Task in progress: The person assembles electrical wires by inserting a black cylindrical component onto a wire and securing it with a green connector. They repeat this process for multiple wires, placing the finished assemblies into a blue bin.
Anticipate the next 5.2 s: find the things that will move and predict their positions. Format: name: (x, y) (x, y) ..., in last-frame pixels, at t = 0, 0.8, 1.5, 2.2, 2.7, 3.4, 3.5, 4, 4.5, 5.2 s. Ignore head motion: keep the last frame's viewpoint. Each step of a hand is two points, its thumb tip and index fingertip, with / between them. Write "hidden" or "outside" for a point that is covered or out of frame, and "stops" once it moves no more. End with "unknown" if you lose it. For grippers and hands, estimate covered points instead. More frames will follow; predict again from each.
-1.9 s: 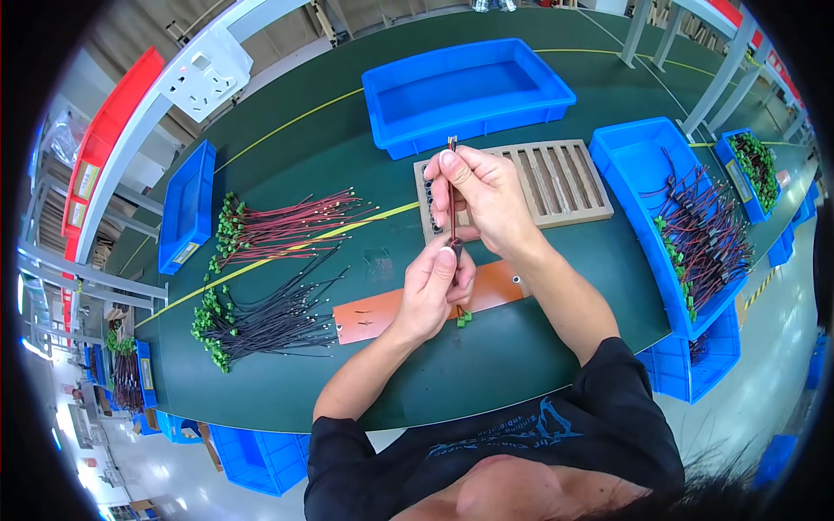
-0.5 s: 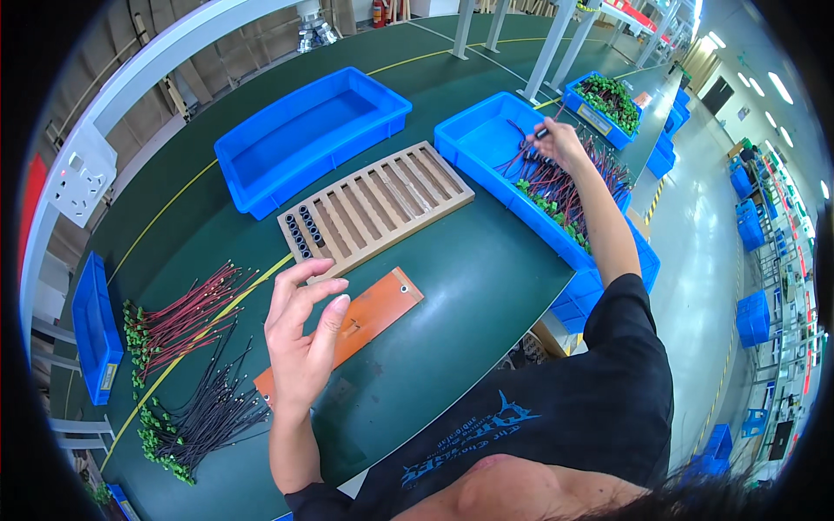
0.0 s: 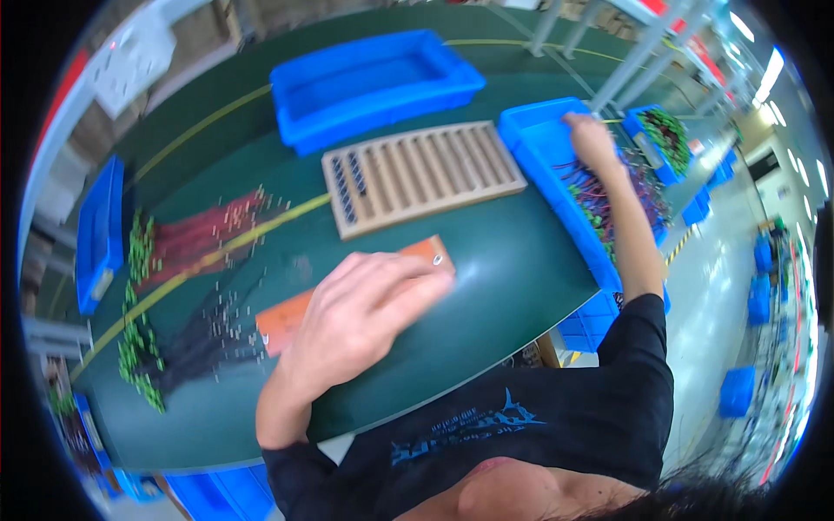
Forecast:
black cylindrical ferrite core: (362, 191) (362, 191) (362, 188) (370, 179) (369, 180) (370, 180) (371, 178) (374, 167) (391, 185) (395, 267)
red and black wire pair with green connectors: hidden hidden hidden (165, 309) (165, 309) (132, 292) (107, 277) (54, 281) (283, 315) (346, 321)
left hand: (416, 295)/(434, 280) (462, 400)/(469, 394) (278, 292)/(288, 275) (176, 308)/(174, 298) (176, 310)/(174, 303) (142, 279)/(142, 270) (111, 263)/(110, 257) (47, 276)/(48, 268) (295, 299)/(300, 305) (354, 307)/(367, 309)
right hand: (574, 130)/(563, 120) (400, 195)/(404, 185) (373, 189)/(379, 178) (371, 184)/(377, 175) (372, 183)/(377, 174) (370, 184)/(376, 175) (370, 183)/(376, 174) (373, 173)/(369, 158) (393, 184)/(383, 179) (407, 264)/(398, 250)

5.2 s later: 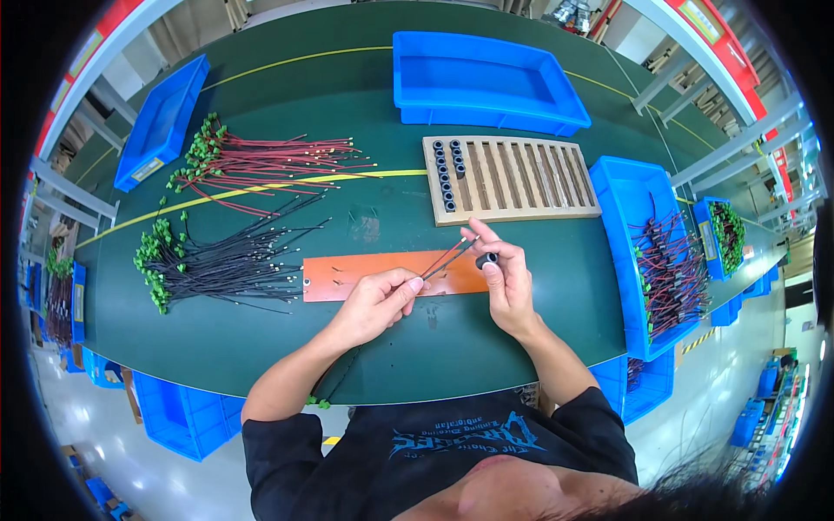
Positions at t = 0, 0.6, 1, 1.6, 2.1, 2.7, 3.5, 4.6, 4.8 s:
black cylindrical ferrite core: (487, 260) (498, 243) (483, 248) (484, 250) (476, 256) (504, 242) (427, 267) (411, 274) (411, 272)
red and black wire pair with green connectors: (401, 293) (408, 299) (411, 299) (413, 303) (413, 301) (444, 285) (448, 262) (434, 272) (434, 272)
left hand: (416, 283)/(425, 290) (423, 290)/(430, 299) (425, 291)/(431, 298) (428, 295)/(435, 306) (428, 295)/(433, 308) (425, 296)/(433, 309) (346, 309)/(354, 283) (320, 273)/(326, 261) (324, 281)/(329, 264)
right hand: (485, 262)/(482, 247) (503, 245)/(497, 230) (495, 244)/(484, 237) (498, 245)/(486, 240) (490, 252)/(480, 244) (516, 237)/(503, 230) (434, 266)/(420, 256) (414, 273)/(399, 264) (414, 273)/(399, 264)

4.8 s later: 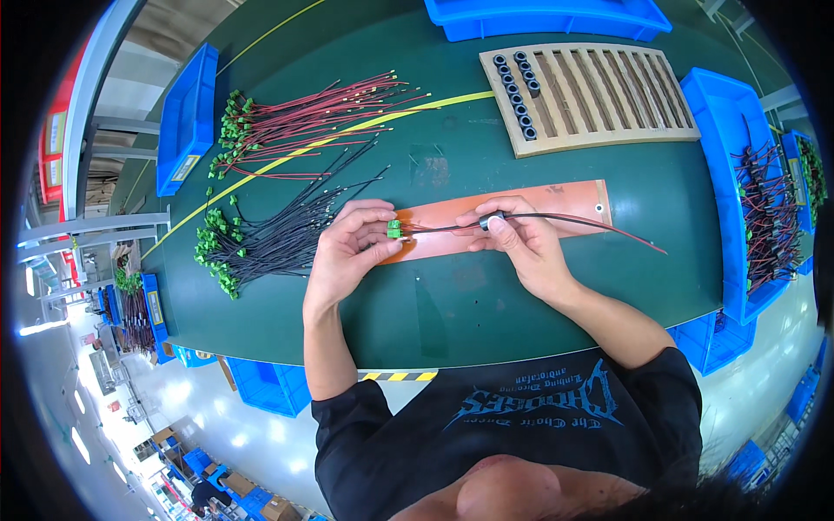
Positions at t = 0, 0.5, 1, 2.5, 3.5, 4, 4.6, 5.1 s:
black cylindrical ferrite core: (491, 220) (489, 221) (486, 226) (486, 225) (465, 224) (464, 221) (482, 222) (509, 206)
red and black wire pair with green connectors: (519, 216) (517, 215) (515, 219) (524, 219) (469, 209) (444, 201) (497, 193) (515, 184)
left hand: (392, 239)/(394, 220) (385, 246)/(387, 227) (389, 250)/(390, 232) (389, 237)/(392, 236) (447, 260)/(475, 231) (355, 168)/(357, 139) (459, 181)/(466, 169) (460, 182)/(465, 171)
right hand: (494, 221)/(476, 211) (492, 221)/(474, 212) (487, 225)/(472, 217) (485, 227)/(476, 216) (455, 235)/(451, 221) (450, 233)/(451, 226) (469, 234)/(466, 224) (515, 208)/(515, 199)

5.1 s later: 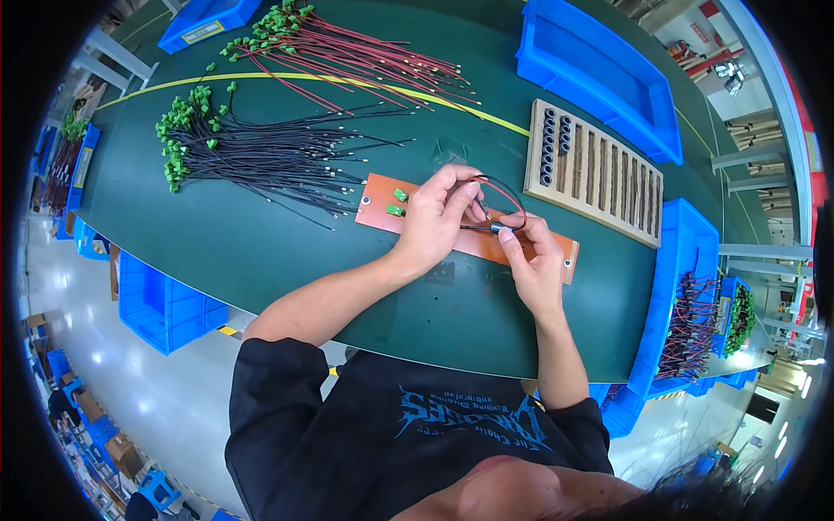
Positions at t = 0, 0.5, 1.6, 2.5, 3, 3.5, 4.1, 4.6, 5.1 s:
black cylindrical ferrite core: (499, 228) (498, 226) (495, 233) (486, 235) (479, 238) (477, 237) (489, 230) stops
red and black wire pair with green connectors: (516, 212) (519, 210) (491, 240) (487, 232) (474, 239) (488, 238) (503, 232) (500, 231) (494, 235)
left hand: (473, 187)/(480, 181) (476, 197)/(482, 191) (461, 241)/(465, 238) (472, 247)/(476, 241) (473, 248)/(476, 225) (486, 245)/(493, 227) (498, 234)/(497, 235) stops
right hand: (504, 232)/(507, 224) (506, 228)/(510, 225) (501, 234)/(511, 228) (500, 238)/(505, 237) (498, 243)/(505, 237) (551, 242)/(554, 241) (537, 240)/(532, 237) (538, 237)/(530, 238) (526, 241)/(527, 245)

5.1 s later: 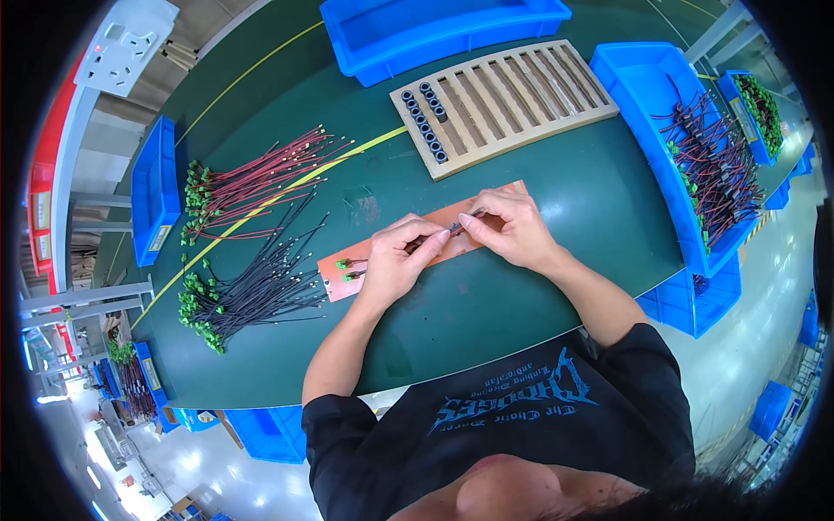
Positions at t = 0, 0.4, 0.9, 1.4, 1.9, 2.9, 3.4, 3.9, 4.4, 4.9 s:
black cylindrical ferrite core: (430, 240) (420, 245) (417, 238) (422, 245) (433, 243) (445, 236) (445, 238) (451, 233) (456, 228) (442, 236)
red and black wire pair with green connectors: (437, 236) (428, 243) (428, 236) (431, 241) (440, 238) (449, 233) (452, 233) (472, 227) (467, 222) (449, 233)
left hand: (442, 238)/(443, 232) (427, 262)/(416, 228) (425, 247)/(414, 238) (429, 253)/(423, 239) (439, 252)/(436, 235) (448, 247)/(442, 230) (460, 239)/(453, 218) (485, 219)/(479, 222) (478, 214)/(476, 221) (459, 203)/(462, 205)
right hand: (465, 221)/(472, 222) (470, 221)/(482, 221) (484, 207)/(494, 208) (478, 220)/(490, 221) (484, 218)/(486, 212) (497, 213)/(515, 216) (499, 211)/(515, 215) (496, 212)/(503, 212) (498, 201)/(512, 207) (497, 196)/(506, 203)

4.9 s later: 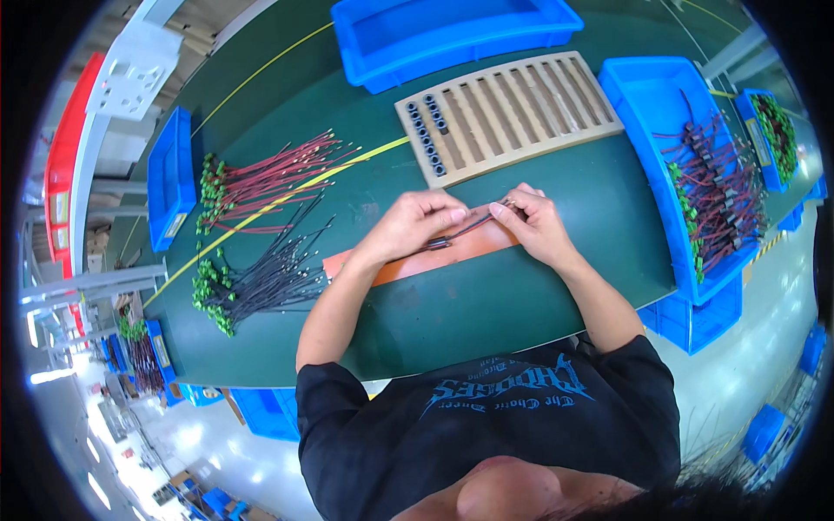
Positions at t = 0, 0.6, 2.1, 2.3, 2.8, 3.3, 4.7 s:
left hand: (456, 214)/(459, 214) (360, 280)/(355, 253) (438, 258)/(440, 238) (439, 258)/(440, 240) (439, 256)/(441, 233) (440, 262)/(446, 233) (439, 252)/(428, 242)
right hand: (493, 209)/(502, 215) (500, 206)/(510, 214) (491, 211)/(502, 219) (491, 212)/(502, 217) (487, 227)/(489, 225) (469, 248)/(476, 255) (516, 215)/(506, 195)

